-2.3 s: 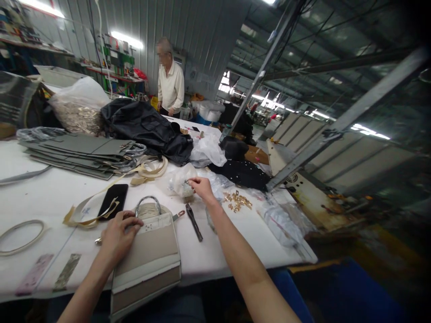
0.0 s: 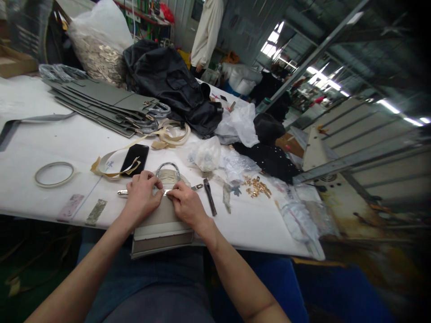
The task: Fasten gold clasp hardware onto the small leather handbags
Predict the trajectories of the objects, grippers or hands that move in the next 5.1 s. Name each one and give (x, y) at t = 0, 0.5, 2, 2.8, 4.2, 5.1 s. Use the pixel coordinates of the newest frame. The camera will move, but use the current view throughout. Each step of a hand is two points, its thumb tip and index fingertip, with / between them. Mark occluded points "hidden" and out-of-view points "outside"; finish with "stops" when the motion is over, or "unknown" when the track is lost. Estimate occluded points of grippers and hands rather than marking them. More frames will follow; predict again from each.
dark metal hand tool: (210, 197) (210, 197) (168, 182) (165, 179) (163, 178) (163, 182)
right hand: (171, 195)/(165, 197) (175, 194)/(173, 188) (174, 163)/(174, 181) (167, 164)/(171, 183) (161, 143)/(169, 161) (165, 161)/(171, 180)

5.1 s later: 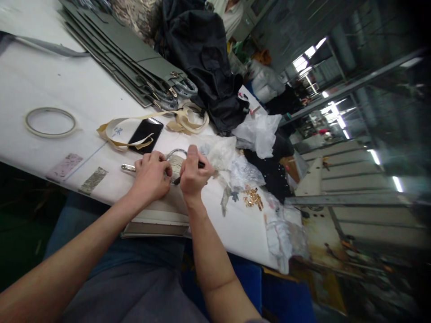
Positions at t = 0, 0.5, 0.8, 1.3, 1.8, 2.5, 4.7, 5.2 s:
leather handbag panel with handle: (162, 204) (164, 204) (162, 204) (162, 204) (160, 203) (160, 204) (168, 217) (161, 219)
dark metal hand tool: (187, 174) (182, 169) (180, 170) (193, 176) (188, 176) (186, 180) (213, 202) (205, 201)
left hand: (167, 176)/(169, 176) (166, 175)/(168, 176) (164, 177)/(168, 176) (165, 176)/(168, 177) (166, 176)/(167, 176) (165, 176)/(168, 175) (177, 193)/(170, 190) (175, 195)/(170, 192)
right hand: (193, 151)/(190, 172) (191, 124)/(190, 145) (190, 133)/(188, 156) (205, 149)/(197, 171) (200, 157)/(194, 178) (197, 154)/(191, 176) (228, 185)/(213, 205) unknown

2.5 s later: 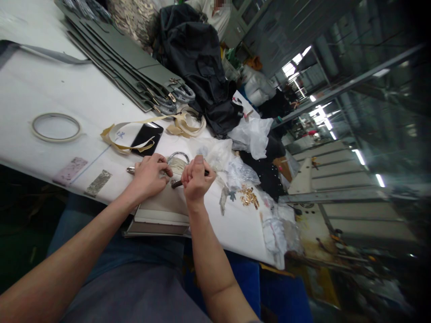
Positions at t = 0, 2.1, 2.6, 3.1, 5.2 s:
leather handbag panel with handle: (163, 204) (173, 215) (166, 217) (167, 216) hidden
dark metal hand tool: (189, 179) (215, 199) (208, 199) (202, 199) (189, 195)
left hand: (167, 177)/(170, 176) (181, 193)/(173, 190) (179, 195)/(173, 192) (178, 196)/(174, 192) unknown
right hand: (200, 156)/(194, 176) (229, 184)/(215, 202) unknown

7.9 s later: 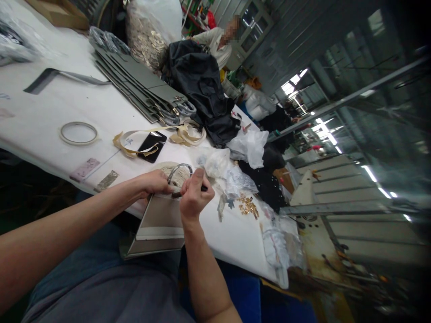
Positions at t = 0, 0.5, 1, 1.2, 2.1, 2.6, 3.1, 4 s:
leather handbag panel with handle: (162, 217) (163, 220) (164, 218) (166, 217) (174, 217) (176, 219) (186, 236) (191, 250)
dark metal hand tool: (189, 192) (204, 206) (196, 199) (199, 201) (221, 199) (219, 192) (227, 199) (227, 199)
left hand: (175, 192)/(170, 189) (176, 193)/(167, 189) (179, 193)/(170, 189) (180, 192)/(170, 189) (187, 195)/(177, 193) (185, 193)/(177, 193) (183, 230)/(188, 223) (163, 262)/(190, 257)
right hand: (199, 170)/(188, 190) (222, 195)/(206, 209) (218, 190)/(202, 205) (221, 192)/(206, 206) (231, 172)/(224, 187) (219, 192)/(205, 200) (205, 235)/(209, 213) (208, 264)/(213, 245)

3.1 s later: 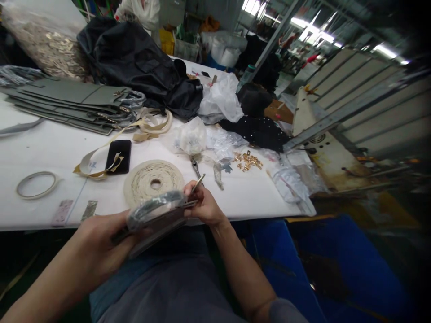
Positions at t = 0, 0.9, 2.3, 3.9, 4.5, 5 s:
leather handbag panel with handle: (159, 233) (160, 247) (149, 247) (155, 249) (222, 227) (170, 190)
small silver backing plate: hidden hidden (152, 234) hidden (217, 166) hidden
left hand: (148, 231)/(154, 221) (132, 273)/(158, 256) (137, 235)/(134, 224) (120, 277)/(142, 267) (102, 231)/(113, 195) (114, 189)/(113, 156)
right hand: (183, 221)/(187, 196) (182, 252)/(190, 228) (169, 238)/(168, 201) (189, 252)/(187, 225) (236, 201)/(263, 174) (86, 213)/(73, 141)

